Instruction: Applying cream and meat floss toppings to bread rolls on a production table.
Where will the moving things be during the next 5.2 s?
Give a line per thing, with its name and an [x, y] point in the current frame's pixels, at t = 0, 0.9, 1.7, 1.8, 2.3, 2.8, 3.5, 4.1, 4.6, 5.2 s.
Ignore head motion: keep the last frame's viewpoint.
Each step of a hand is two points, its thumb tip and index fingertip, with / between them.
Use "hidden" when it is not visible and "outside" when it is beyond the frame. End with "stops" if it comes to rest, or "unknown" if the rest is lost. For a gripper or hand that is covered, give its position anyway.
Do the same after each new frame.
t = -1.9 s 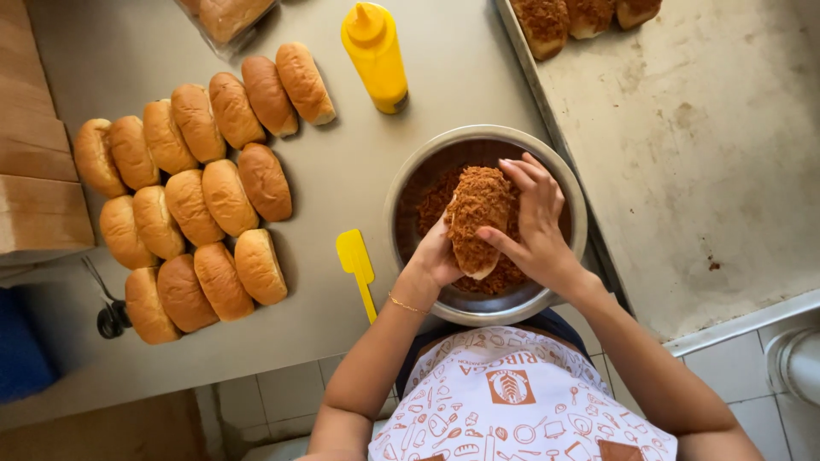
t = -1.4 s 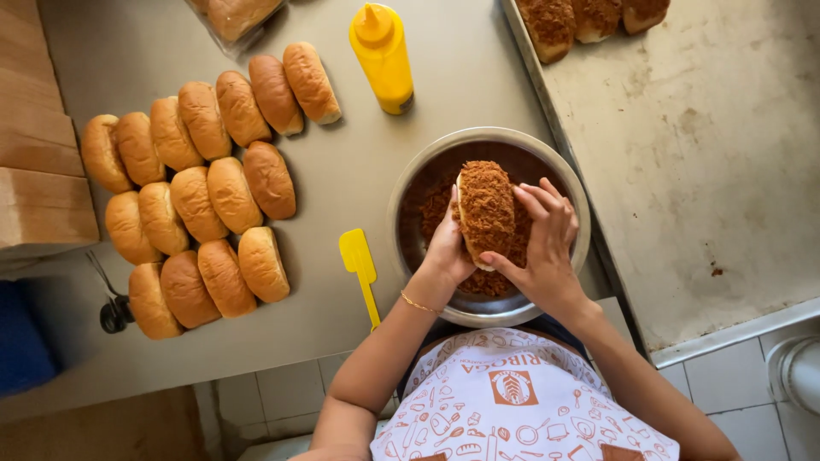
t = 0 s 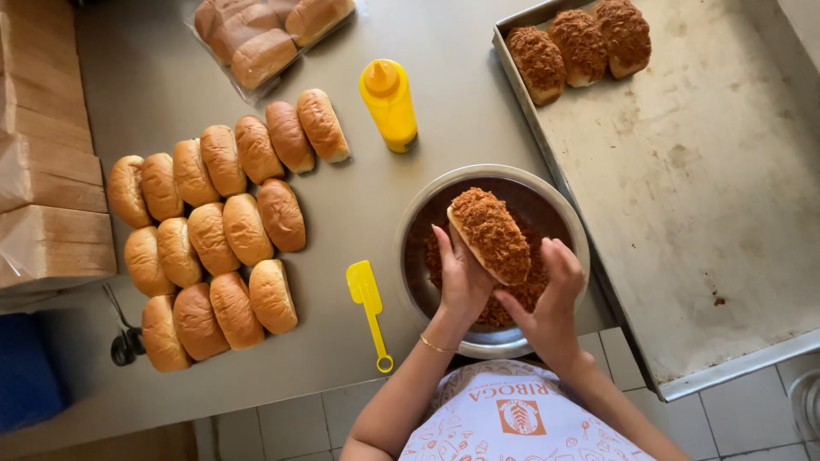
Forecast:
bread roll topped with meat floss: [489, 236] [485, 242] [486, 263] [488, 263] [484, 254] [481, 242] [506, 226] [497, 272] [497, 258] [498, 246]
left hand: [434, 230]/[458, 205] [431, 238]/[456, 204] [425, 231]/[470, 210] [428, 233]/[472, 215] [424, 218]/[475, 213] [422, 208]/[470, 200] [403, 227]/[442, 218] [473, 261]/[499, 268] [479, 261]/[495, 257] [477, 254]/[496, 250]
right hand: [492, 295]/[546, 244] [471, 291]/[472, 238] [507, 252]/[490, 203] [508, 256]/[483, 205] [500, 274]/[485, 218] [488, 311]/[485, 250] [539, 269]/[583, 180] [543, 251]/[516, 188] [521, 290]/[524, 218] [509, 306]/[507, 230]

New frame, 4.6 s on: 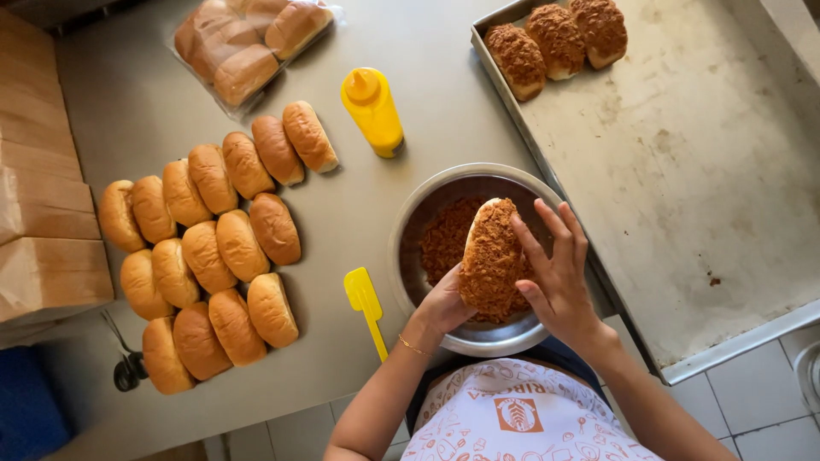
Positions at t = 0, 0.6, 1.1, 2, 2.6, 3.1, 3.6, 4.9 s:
bread roll topped with meat floss: [491, 257] [490, 246] [488, 231] [452, 228] [469, 239] [501, 250] stops
left hand: [474, 262]/[489, 257] [471, 254]/[489, 250] [469, 248]/[470, 223] [423, 233]/[447, 221] [440, 231]/[467, 223] [476, 240]/[488, 230] [469, 238]/[476, 227] [472, 237]/[478, 224]
right hand: [513, 288]/[512, 217] [502, 305]/[496, 230] [479, 286]/[531, 241] [494, 280]/[515, 237] [529, 238]/[525, 228] [504, 255]/[498, 250] [522, 247]/[521, 242] [508, 248]/[495, 243]

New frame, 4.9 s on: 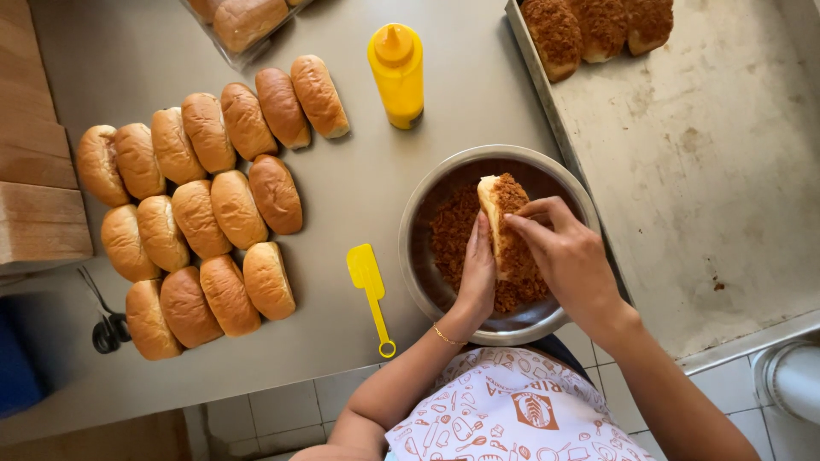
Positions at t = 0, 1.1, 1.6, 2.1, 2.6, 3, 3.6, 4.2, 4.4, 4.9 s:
bread roll topped with meat floss: [506, 227] [511, 224] [516, 225] [516, 232] [515, 232] [517, 244] [516, 219] [505, 238] [505, 240] [567, 208]
left hand: [483, 215]/[486, 201] [486, 212]/[492, 197] [489, 218]/[497, 195] [488, 218]/[508, 209] [489, 217]/[513, 216] [487, 221]/[522, 225] [486, 218]/[506, 198] [459, 189]/[463, 206] [463, 194]/[459, 210] [501, 184]/[528, 170]
right hand: [521, 229]/[507, 223] [513, 243]/[516, 230] [498, 239]/[527, 171] [492, 235]/[529, 160] [487, 248]/[521, 169] [497, 245]/[538, 165] [503, 271]/[549, 229] [516, 275]/[545, 234] [517, 275]/[543, 236] [568, 256]/[609, 211]

